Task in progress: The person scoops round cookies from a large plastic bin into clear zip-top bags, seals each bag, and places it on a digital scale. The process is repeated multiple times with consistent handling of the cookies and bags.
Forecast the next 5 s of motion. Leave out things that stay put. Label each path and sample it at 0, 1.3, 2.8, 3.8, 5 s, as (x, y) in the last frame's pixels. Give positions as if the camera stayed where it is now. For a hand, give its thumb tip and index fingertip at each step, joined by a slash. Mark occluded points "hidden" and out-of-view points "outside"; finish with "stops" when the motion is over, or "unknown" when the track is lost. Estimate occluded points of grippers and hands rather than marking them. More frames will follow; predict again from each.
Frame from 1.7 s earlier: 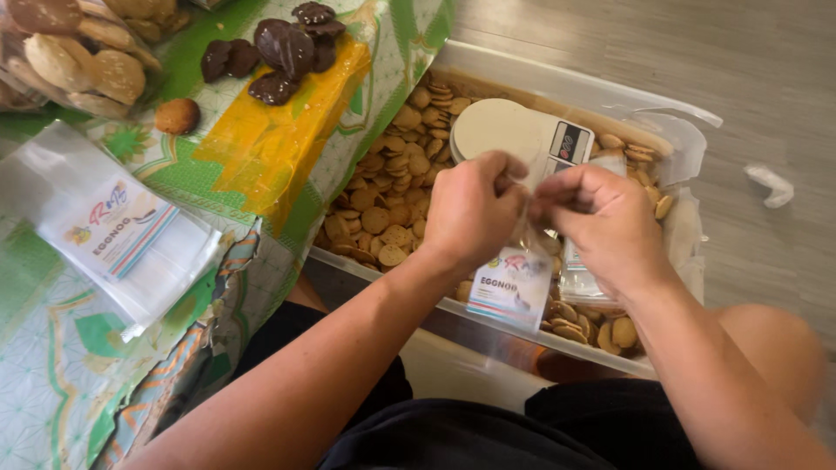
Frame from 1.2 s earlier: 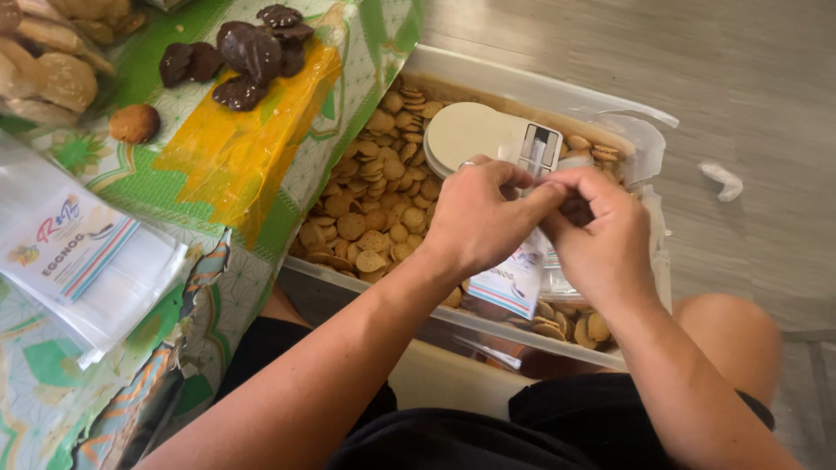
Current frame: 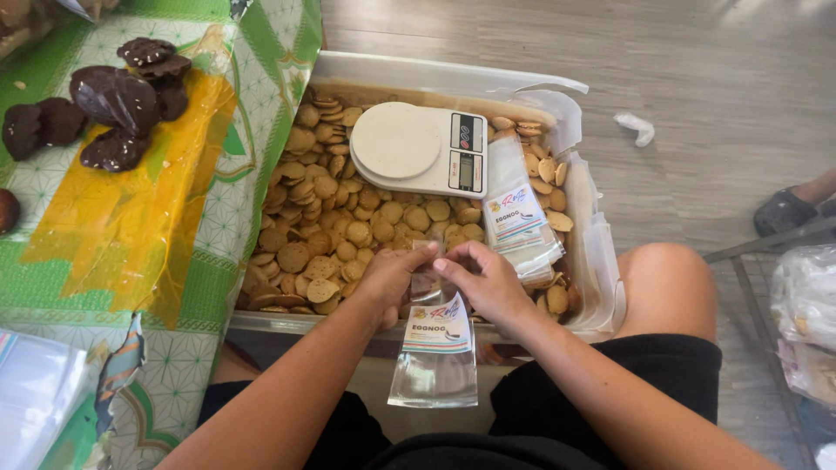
clear plastic bag with eggnog label: (436, 329) (432, 332) (457, 169) (343, 254) hidden
left hand: (432, 248)/(434, 261) (444, 264)/(428, 255) (438, 118)/(416, 131) (443, 245)/(440, 182) (436, 262)/(438, 228)
right hand: (441, 266)/(445, 266) (449, 276)/(460, 224) (522, 147)/(510, 139) (445, 244)/(442, 216) (597, 233)/(568, 214)

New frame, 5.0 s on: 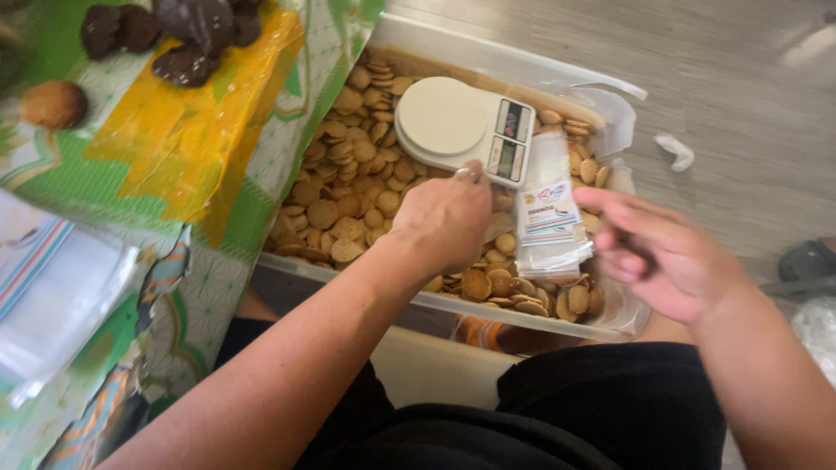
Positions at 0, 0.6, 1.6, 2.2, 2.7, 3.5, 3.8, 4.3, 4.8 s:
clear plastic bag with eggnog label: hidden hidden (416, 214) (473, 256) (566, 276) (557, 285) (578, 297) (570, 286) (569, 277)
left hand: (468, 227)/(473, 195) (476, 223)/(483, 204) (505, 240)/(510, 193) (602, 314)/(629, 262) (511, 153)/(530, 181) (515, 174)/(547, 217) (523, 168)/(549, 230) (526, 158)/(552, 208) (529, 174)/(537, 153)
right hand: (630, 217)/(601, 198) outside (461, 244)/(443, 206) (475, 265)/(465, 224) (485, 259)/(478, 212) (464, 250)/(461, 241) (476, 252)/(456, 268) (473, 238)/(457, 243) (474, 255)/(475, 230)

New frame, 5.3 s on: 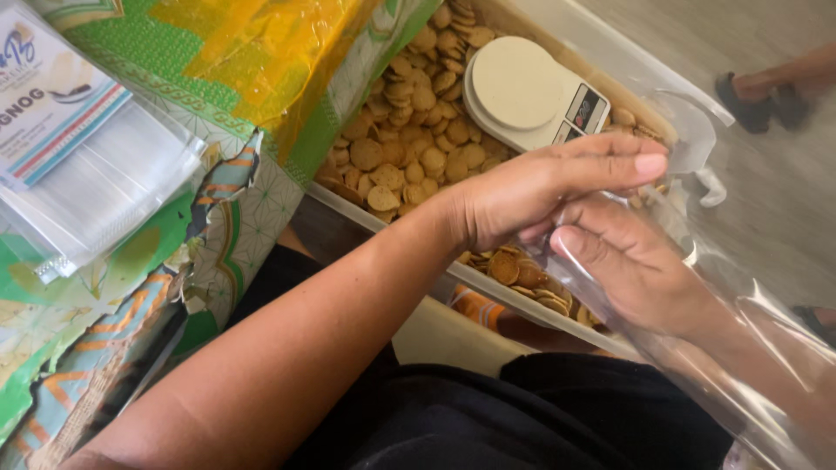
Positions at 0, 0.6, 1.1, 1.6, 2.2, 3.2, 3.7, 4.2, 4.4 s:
clear plastic bag with eggnog label: (660, 313) (636, 280) (540, 147) (505, 85) (497, 83) (509, 82) (507, 76) (483, 88) (488, 95)
stack of labeled clear bags: (679, 192) (679, 192) (679, 192) (679, 192) (563, 197) (639, 178) (625, 181) (616, 176) (616, 176)
left hand: (643, 169)/(658, 167) (630, 137)/(633, 144) (480, 77)/(518, 91) (401, 81)/(436, 101) (393, 84)/(428, 101) (392, 80)/(432, 96) (390, 79)/(432, 97) (403, 85)/(448, 102) (407, 81)/(467, 102)
right hand: (558, 245)/(529, 240) (577, 176)/(537, 184) (663, 102)/(642, 123) (602, 270)/(605, 270) (574, 208)/(600, 196) (657, 187)/(661, 184) (645, 178)/(670, 159) (432, 244)/(463, 187) (431, 241)/(451, 197)

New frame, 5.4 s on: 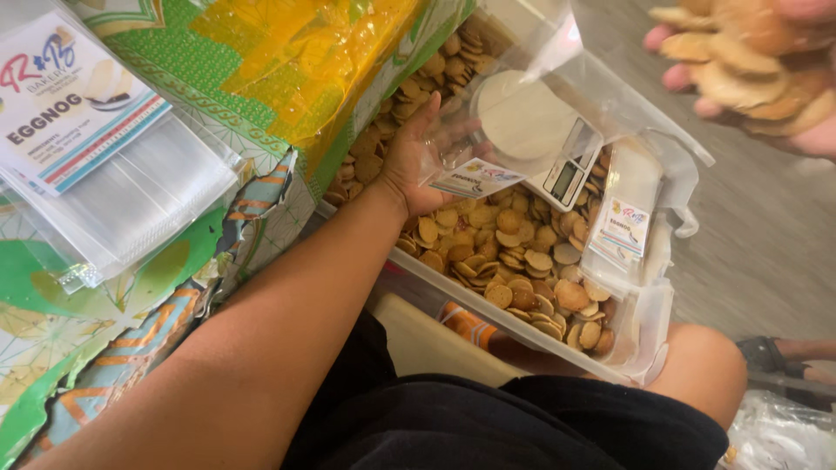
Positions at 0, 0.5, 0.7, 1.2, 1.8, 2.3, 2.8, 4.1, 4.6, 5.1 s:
clear plastic bag with eggnog label: (516, 115) (510, 133) (506, 132) (473, 117) (507, 139) (501, 133) (502, 122) (500, 135) (488, 132) (493, 140)
handful of round cookies: (747, 63) (549, 123) (464, 149) (458, 145) (465, 163) (460, 156) (452, 149) hidden hidden hidden
handful of round cookies: hidden hidden hidden hidden (469, 243) (532, 232) (660, 64) (569, 113) hidden hidden
left hand: (429, 96)/(479, 123) (433, 102)/(482, 115) (433, 99)/(482, 124) (412, 83)/(482, 103) (437, 97)/(495, 132) (427, 97)/(484, 130) (425, 95)/(477, 121) (432, 105)/(486, 135) (418, 91)/(487, 111) (430, 95)/(503, 124)
right hand: (756, 3)/(670, 16) (557, 99)/(542, 89) (541, 80)/(531, 91) (488, 273)/(508, 224) (454, 271)/(455, 232) (510, 224)/(510, 205) (648, 45)/(616, 52) (548, 88)/(520, 70) outside (412, 249)/(451, 196)

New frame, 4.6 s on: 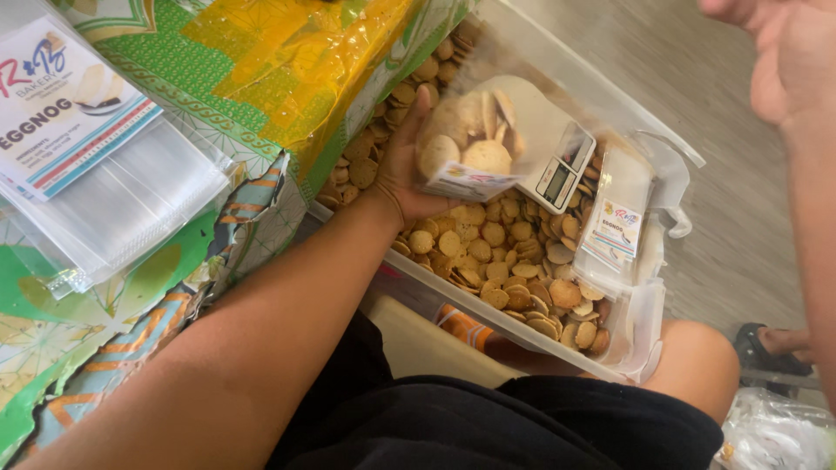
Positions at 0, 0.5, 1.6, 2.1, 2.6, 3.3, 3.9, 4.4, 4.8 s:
clear plastic bag with eggnog label: (490, 131) (495, 138) (509, 123) (530, 132) (582, 210) (576, 198) (580, 204) (595, 207) (590, 211)
handful of round cookies: hidden (439, 240) (589, 172) (524, 142) hidden hidden hidden hidden hidden
left hand: (420, 89)/(489, 109) (432, 94)/(505, 123) (434, 96)/(494, 118) (448, 96)/(509, 115) (501, 147)/(545, 158) (490, 142)/(549, 172) (506, 153)/(547, 178) (504, 152)/(554, 168) (506, 152)/(561, 186)
right hand: outside (412, 247)/(451, 195) (588, 170)/(584, 160) (587, 134)/(563, 98) (579, 198)/(559, 177) (573, 207)/(544, 153) (600, 201)/(590, 186) (590, 225)/(581, 222) (535, 215)/(546, 220)

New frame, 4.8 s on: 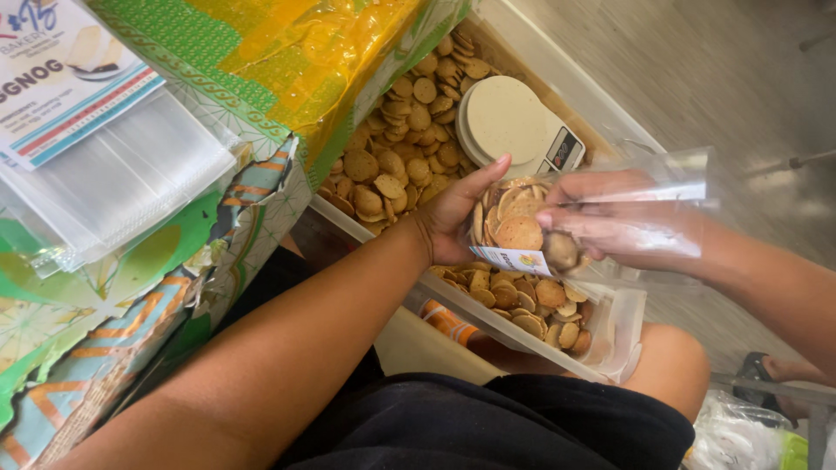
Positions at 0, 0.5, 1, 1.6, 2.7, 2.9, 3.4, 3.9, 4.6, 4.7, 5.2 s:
clear plastic bag with eggnog label: (585, 219) (583, 221) (577, 208) (578, 225) (590, 210) (587, 225) (581, 212) (574, 214) (564, 219) (567, 223) (560, 213)
left hand: (505, 155)/(557, 193) (518, 185)/(555, 204) (492, 152)/(549, 183) (510, 170)/(544, 209) (498, 159)/(542, 168) (511, 170)/(551, 195) (499, 164)/(547, 198) (504, 164)/(546, 204) (502, 164)/(544, 210) (502, 163)/(543, 210) (499, 161)/(546, 196)
right hand: (533, 220)/(541, 225) (564, 221)/(549, 198) (589, 176)/(579, 183) (529, 254)/(519, 243) (560, 181)/(551, 193) (569, 207)/(559, 221) (563, 198)/(549, 206) (539, 219)/(546, 232) (540, 224)/(535, 234) (522, 230)/(515, 237) (539, 253)/(542, 247)

